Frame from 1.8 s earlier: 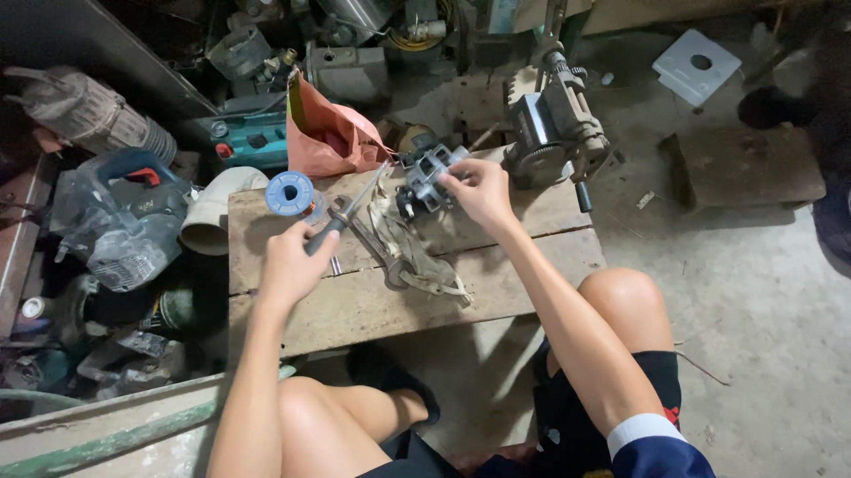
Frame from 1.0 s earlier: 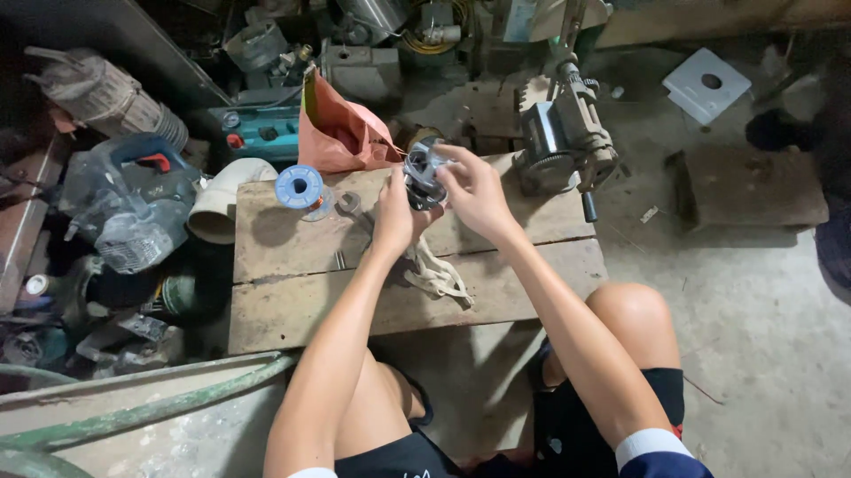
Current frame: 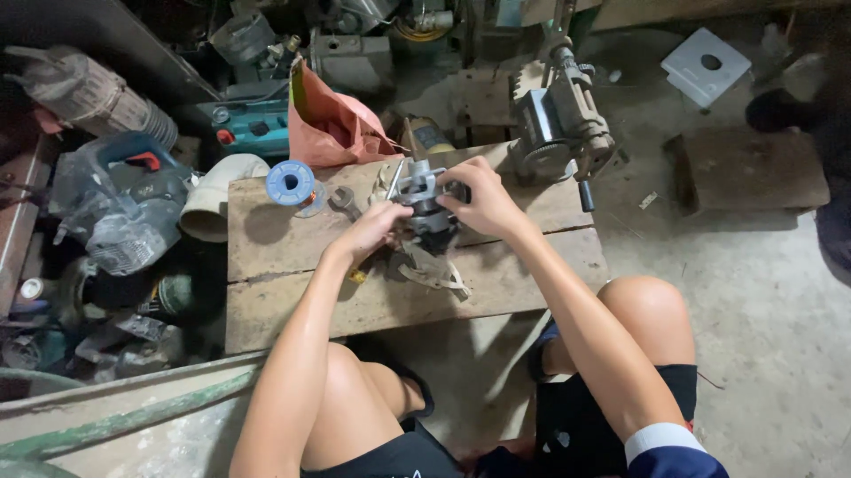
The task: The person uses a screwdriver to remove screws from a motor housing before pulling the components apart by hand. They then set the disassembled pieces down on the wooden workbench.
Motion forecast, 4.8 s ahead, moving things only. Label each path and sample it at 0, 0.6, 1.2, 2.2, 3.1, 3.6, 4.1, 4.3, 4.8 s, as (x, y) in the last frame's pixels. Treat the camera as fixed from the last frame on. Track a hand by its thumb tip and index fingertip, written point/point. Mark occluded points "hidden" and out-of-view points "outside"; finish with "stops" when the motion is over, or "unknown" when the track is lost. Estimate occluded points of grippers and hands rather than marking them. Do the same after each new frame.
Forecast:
small silver screw: (341, 255) (341, 255) (341, 255) hidden hidden (416, 220) (416, 217) (416, 216) (416, 208)
left hand: (408, 209)/(407, 215) (414, 217)/(406, 184) (336, 215)/(329, 215) (341, 207)/(331, 203) (410, 215)/(406, 210) (416, 223)/(410, 219) stops
right hand: (442, 204)/(440, 181) (431, 213)/(421, 172) (406, 202)/(402, 176) (365, 240)/(358, 219) (423, 186)/(422, 190) (428, 212)/(422, 178) stops

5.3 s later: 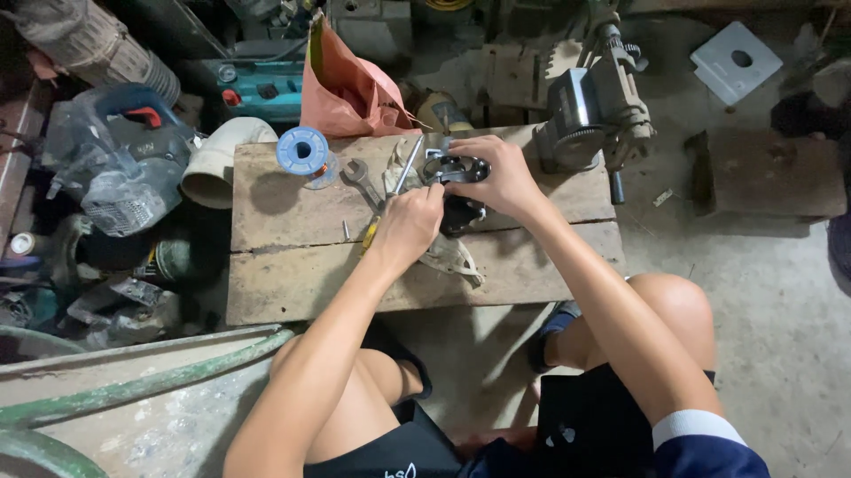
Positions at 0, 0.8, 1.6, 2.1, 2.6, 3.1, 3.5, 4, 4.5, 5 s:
left hand: (436, 202)/(435, 198) (432, 198)/(435, 195) (415, 169)/(415, 176) (430, 168)/(435, 171) (429, 170)/(434, 174) (427, 171)/(430, 175) (406, 190)/(383, 190) (390, 205)/(370, 192) (380, 211)/(367, 205) (383, 216)/(377, 209)
right hand: (454, 190)/(452, 150) (453, 187)/(453, 147) (449, 195)/(456, 169) (449, 196)/(452, 169) (448, 196)/(450, 169) (448, 197)/(452, 173) (449, 195)/(457, 171) (444, 182)/(464, 170) (461, 165)/(484, 158) (460, 165)/(482, 158)

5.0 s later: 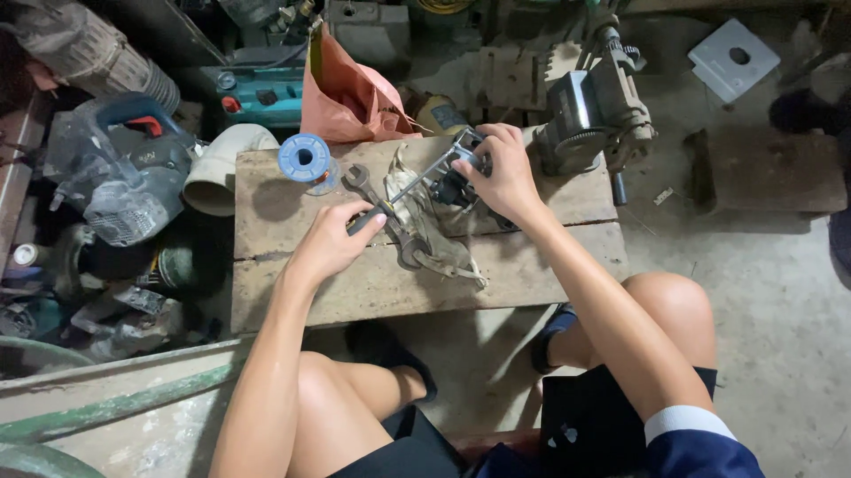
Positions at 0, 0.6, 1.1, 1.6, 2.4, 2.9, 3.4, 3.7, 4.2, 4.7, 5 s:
black and yellow screwdriver: (383, 207) (381, 207) (382, 209) (380, 211) (381, 209) (361, 219) (399, 187) (413, 195) stops
left hand: (382, 218)/(376, 211) (379, 219)/(373, 216) (379, 220)/(373, 218) (378, 223)/(375, 223) (379, 221)/(375, 218) (358, 228)/(346, 239) (399, 198)/(385, 199) (437, 151)/(432, 153) (444, 150)/(441, 152) stops
right hand: (457, 167)/(479, 159) (456, 165)/(479, 156) (455, 166)/(477, 157) (453, 168)/(475, 156) (454, 167)/(479, 132) (454, 169)/(481, 136) (451, 176)/(471, 136) (451, 179)/(470, 141) (450, 181)/(468, 140) (450, 181)/(471, 146) (454, 184)/(457, 147)

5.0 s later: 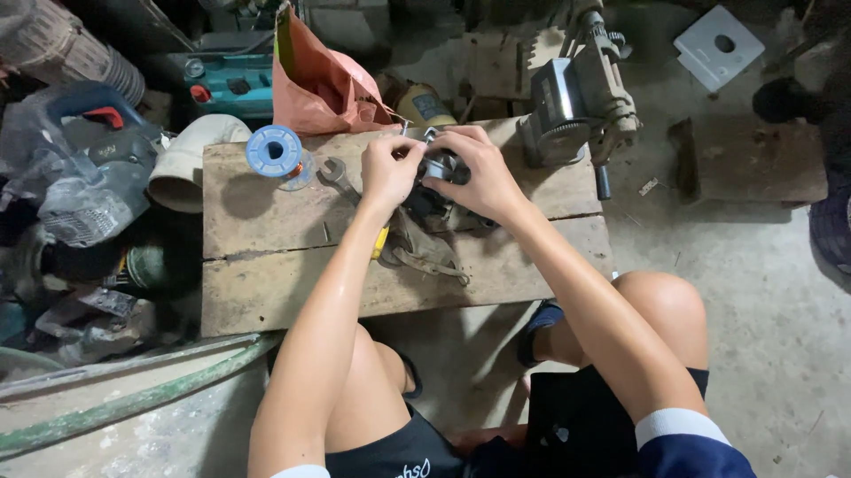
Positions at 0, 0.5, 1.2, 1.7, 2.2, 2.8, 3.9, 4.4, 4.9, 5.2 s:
black and yellow screwdriver: (390, 198) (388, 192) (358, 171) (356, 191) (356, 197) (357, 199) (365, 208) (366, 208) (358, 193) (358, 197)
left hand: (421, 144)/(418, 145) (394, 157)/(385, 162) (358, 189)/(344, 183) (350, 203)/(340, 199) (349, 208)/(339, 201) (348, 212)/(342, 214) (353, 233)/(355, 208) (351, 228)/(359, 241) (339, 218)/(337, 189) (334, 202)/(329, 211)
right hand: (432, 184)/(434, 146) (432, 183)/(424, 140) (435, 170)/(444, 131) (441, 165)/(452, 125) (437, 167)/(449, 128) (436, 169)/(446, 131) (440, 172)/(456, 104) (438, 174)/(451, 105) (442, 169)/(459, 109) (442, 172)/(460, 112)

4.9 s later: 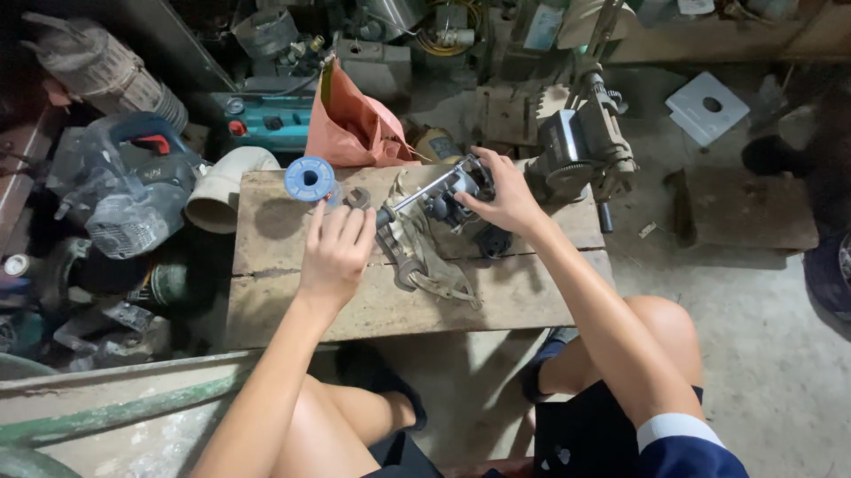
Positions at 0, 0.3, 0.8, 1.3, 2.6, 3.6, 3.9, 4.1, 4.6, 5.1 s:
black and yellow screwdriver: (388, 214) (385, 218) (395, 232) (392, 228) (393, 211) (388, 219) stops
left hand: (367, 237)/(368, 211) (362, 224)/(356, 232) (371, 240)/(379, 270) (381, 260)/(373, 258) (377, 217)/(370, 238) (369, 224)/(359, 245) (369, 223)/(363, 247) (367, 221)/(361, 249) (369, 223)/(365, 250) (375, 240)/(368, 255)
right hand: (458, 198)/(475, 147) (458, 202)/(475, 150) (460, 202)/(484, 139) (457, 208)/(468, 142) (431, 184)/(474, 151) (436, 194)/(467, 152) (435, 195)/(467, 153) (436, 195)/(467, 153) (436, 194)/(467, 154) (437, 201)/(462, 155)

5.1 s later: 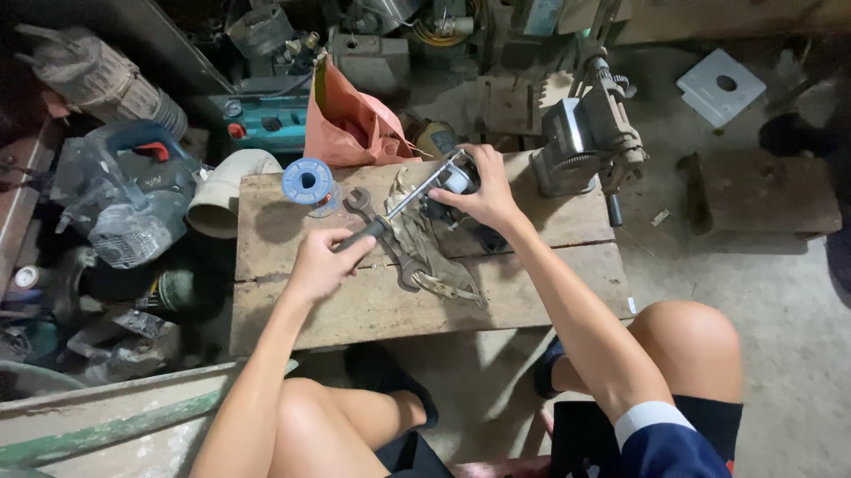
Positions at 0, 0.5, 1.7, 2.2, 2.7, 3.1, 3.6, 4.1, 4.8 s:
black and yellow screwdriver: (383, 223) (386, 220) (400, 219) (392, 218) (396, 217) (401, 219) (396, 212) (406, 213) (394, 209)
left hand: (372, 241)/(365, 256) (362, 243)/(360, 238) (395, 241)/(386, 256) (381, 248)/(364, 226) (359, 233)/(379, 244) (389, 248)/(375, 242) (385, 240)/(376, 217) (378, 231)/(398, 250) (369, 229)/(369, 216)
right hand: (434, 197)/(459, 148) (436, 197)/(458, 149) (446, 189)/(460, 144) (432, 194)/(456, 145) (443, 187)/(462, 141) (448, 189)/(463, 143) (445, 186)/(461, 140) (448, 180)/(464, 139) (444, 187)/(458, 143)

